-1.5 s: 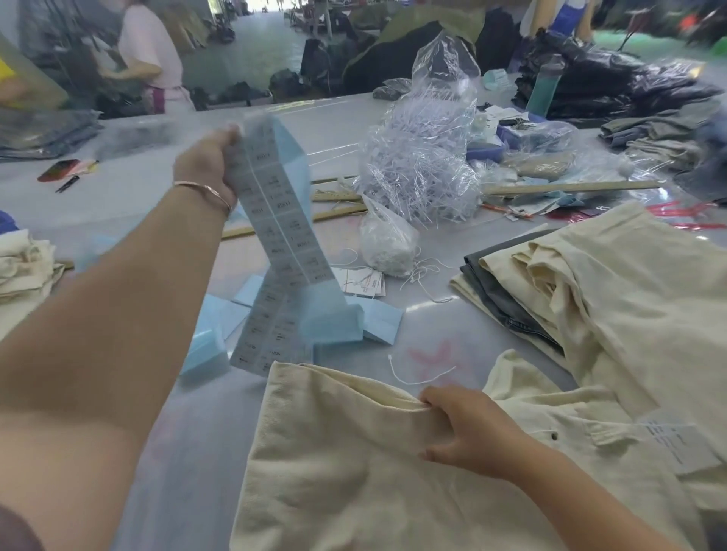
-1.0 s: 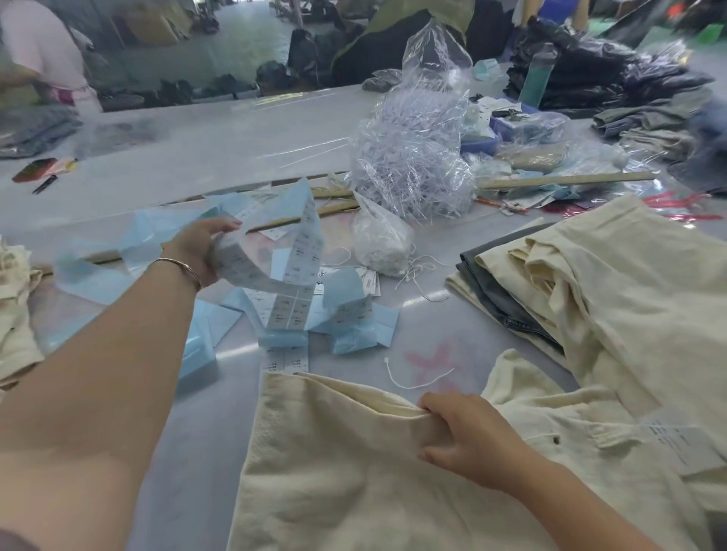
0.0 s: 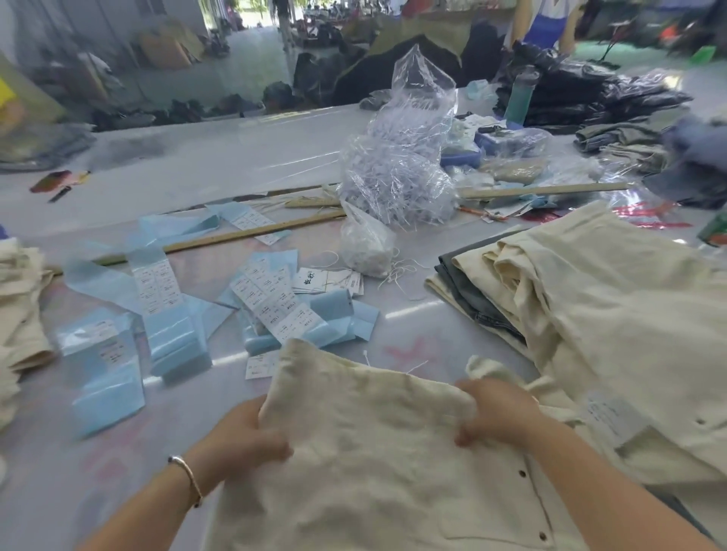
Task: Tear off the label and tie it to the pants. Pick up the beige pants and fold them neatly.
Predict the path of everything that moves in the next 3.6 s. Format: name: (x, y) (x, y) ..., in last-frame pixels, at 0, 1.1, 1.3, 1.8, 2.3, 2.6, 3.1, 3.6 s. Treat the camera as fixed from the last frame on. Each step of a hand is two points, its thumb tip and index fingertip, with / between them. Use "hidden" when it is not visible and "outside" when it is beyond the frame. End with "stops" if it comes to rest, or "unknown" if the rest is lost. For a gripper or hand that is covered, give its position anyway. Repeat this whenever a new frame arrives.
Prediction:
beige pants: (381, 460) (700, 321) (681, 311) (551, 269) stops
left hand: (288, 452)/(294, 430) (617, 333)/(604, 322) (577, 326)/(579, 325) (76, 437)/(93, 431) outside outside outside outside
right hand: (452, 439)/(446, 388) outside/(726, 323) (705, 330)/(697, 300) (332, 398)/(348, 385) outside outside outside outside

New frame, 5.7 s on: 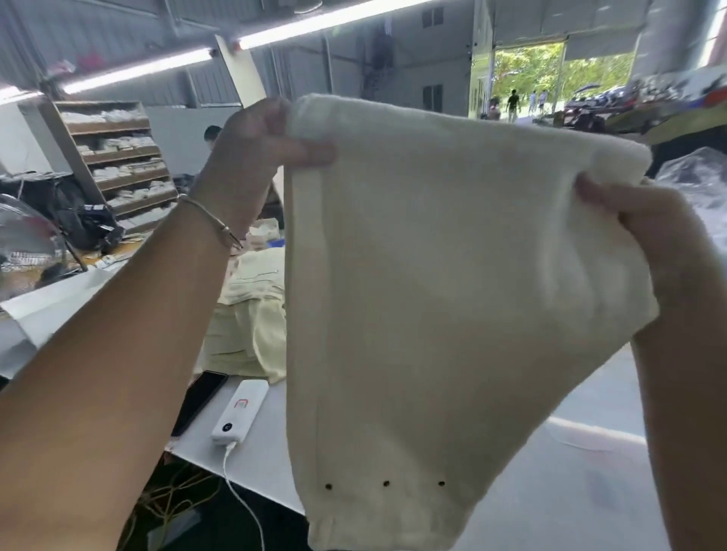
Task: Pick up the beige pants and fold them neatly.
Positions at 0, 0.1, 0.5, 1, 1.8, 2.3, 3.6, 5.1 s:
beige pants: (437, 295) (450, 334) (471, 353) (495, 384) (474, 410) (437, 480) (445, 446) (415, 454)
left hand: (336, 154)/(321, 133) (337, 206)/(321, 185) (439, 247)/(434, 187) (510, 260)/(496, 276) (374, 288)/(387, 303) (331, 416)/(327, 418) (461, 375)/(451, 365) (515, 449)/(507, 437)

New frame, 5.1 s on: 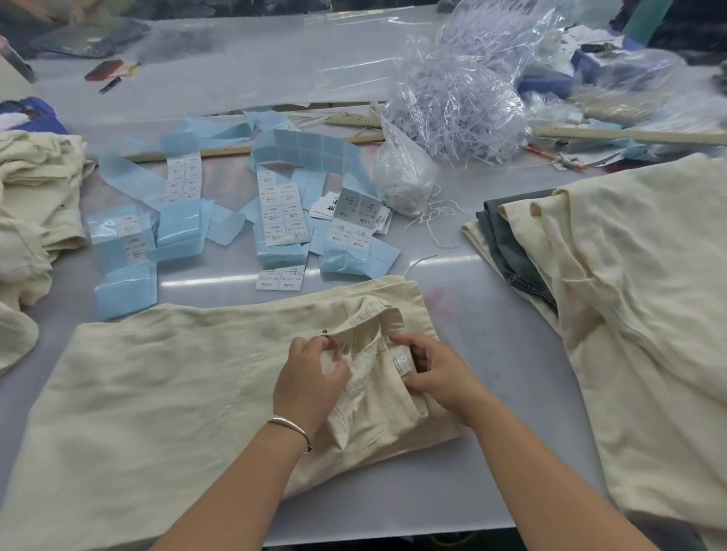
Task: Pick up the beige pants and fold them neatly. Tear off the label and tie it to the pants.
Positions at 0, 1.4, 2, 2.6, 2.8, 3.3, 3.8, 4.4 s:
blue backing strip of white labels: (282, 202) (282, 202) (282, 202) (282, 202) (282, 202) (282, 202) (282, 198) (264, 207)
beige pants: (233, 403) (237, 408) (230, 408) (285, 370) stops
left hand: (343, 358)/(336, 344) (370, 382)/(343, 321) (355, 355)/(337, 321) (244, 245)/(238, 241) (288, 232)/(264, 219) (274, 239)/(266, 225) (265, 228)/(258, 217) (255, 236)/(258, 223)
right hand: (406, 384)/(393, 339) (374, 384)/(378, 381) (391, 346)/(406, 365) (303, 303)/(306, 304) (291, 284)/(297, 290) (287, 236)/(279, 218) (265, 232)/(272, 213) (253, 228)/(258, 216)

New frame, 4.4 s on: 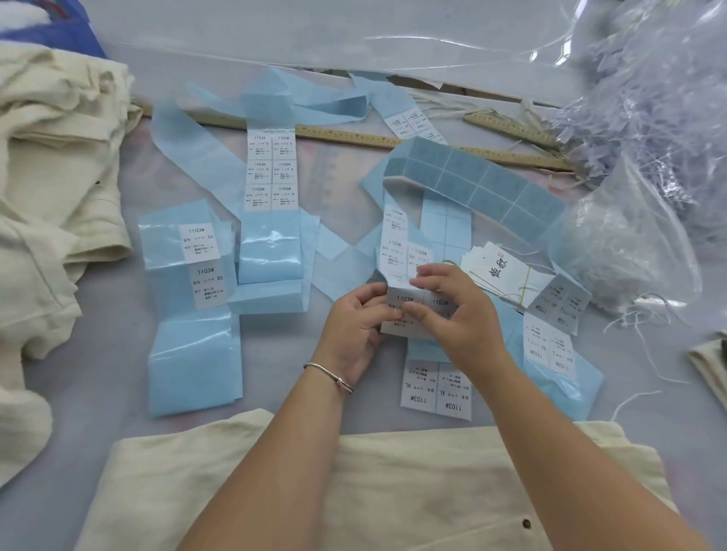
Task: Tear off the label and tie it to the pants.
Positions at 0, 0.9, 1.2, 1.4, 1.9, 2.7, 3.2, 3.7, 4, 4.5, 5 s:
blue backing strip of white labels: (406, 256) (402, 257) (401, 262) (402, 259) (416, 246) (429, 241) stops
small white size sticker: hidden hidden hidden (410, 298) (433, 265) (528, 374) (698, 437) (693, 406) (692, 405) (619, 412) (450, 364)
left hand: (402, 313)/(405, 288) (397, 299)/(410, 302) (403, 311)/(411, 309) (405, 311)/(404, 315) (423, 315)/(397, 322) (516, 354)/(538, 371) (651, 472)/(664, 460) (546, 378)/(545, 359) (541, 364)/(520, 329) (594, 410)/(601, 419) (441, 373)/(437, 375)
right hand: (406, 304)/(412, 283) (423, 297)/(419, 293) (406, 307)/(412, 298) (403, 298)/(403, 298) (448, 252)/(441, 256) (545, 382)/(549, 384) outside (684, 427)/(708, 396) (685, 420)/(707, 399) (626, 433)/(647, 426) (512, 333)/(508, 321)

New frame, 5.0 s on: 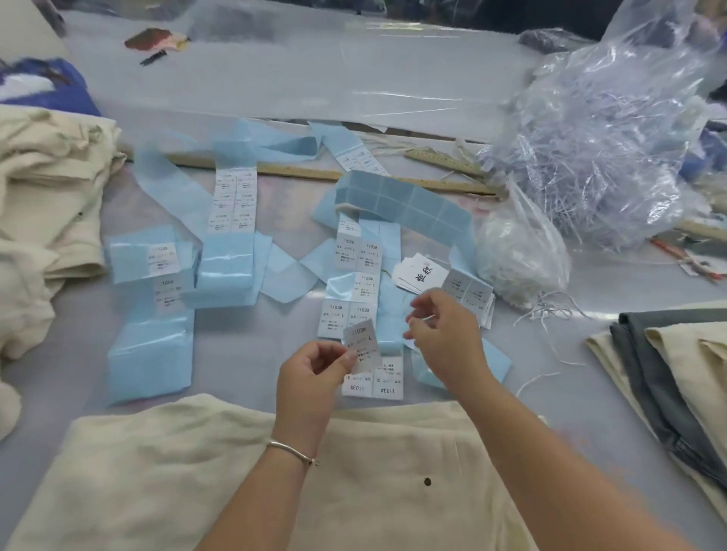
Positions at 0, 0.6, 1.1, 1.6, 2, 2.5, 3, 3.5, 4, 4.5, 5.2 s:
small white size sticker: (361, 345) (375, 300) (372, 288) (369, 291) (426, 364) outside outside outside outside outside outside
white hang tag with black characters: (423, 275) (426, 272) (426, 283) (448, 257) (486, 406) outside outside outside outside outside outside
left hand: (355, 354)/(349, 354) (370, 308)/(358, 307) (363, 298)/(356, 295) (356, 303)/(347, 301) (445, 393)/(424, 313) outside/(416, 445) outside/(371, 470) outside/(379, 501) outside outside outside/(447, 496)
right hand: (416, 320)/(409, 308) (408, 290)/(431, 261) (428, 267)/(433, 265) (470, 227)/(459, 191) (471, 388)/(487, 365) outside outside outside/(479, 515) outside/(495, 481) outside/(491, 469) outside/(573, 496)

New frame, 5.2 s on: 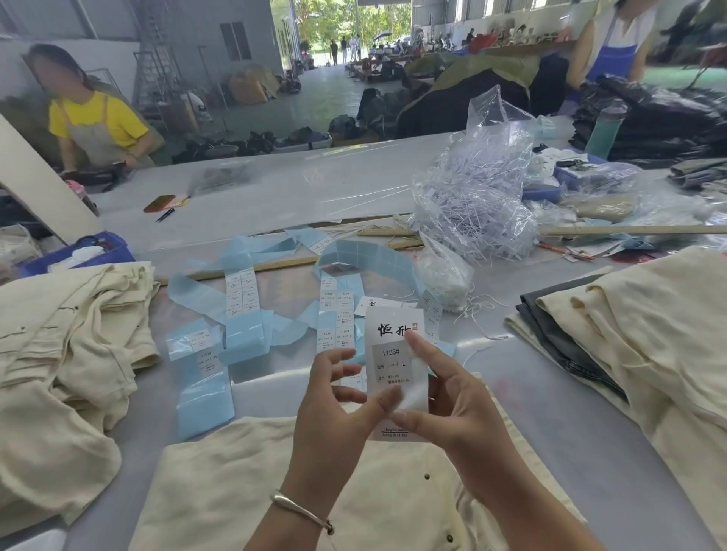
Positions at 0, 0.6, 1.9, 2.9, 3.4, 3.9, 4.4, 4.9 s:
small white size sticker: (395, 370) (410, 398) (387, 416) (329, 452) (317, 484) (333, 494) (364, 503) (376, 503)
white hang tag with black characters: (396, 375) (413, 400) (389, 422) (332, 463) (318, 489) (335, 498) (365, 511) (377, 508)
white tag string: hidden hidden (467, 360) (382, 353) (390, 447) (385, 458) (359, 442) (368, 438)
left hand: (401, 386)/(360, 349) (425, 439)/(406, 412) (379, 383)/(370, 414) (319, 422)/(326, 445) (302, 450)/(309, 474) (327, 479)/(330, 477) (348, 479)/(358, 455) (363, 469)/(374, 445)
right hand: (394, 419)/(405, 334) (404, 402)/(415, 335) (484, 367)/(463, 351) (380, 345)/(373, 332) (409, 452)/(395, 443) (375, 452)/(378, 445) (355, 439)/(362, 447) (370, 440)/(373, 448)

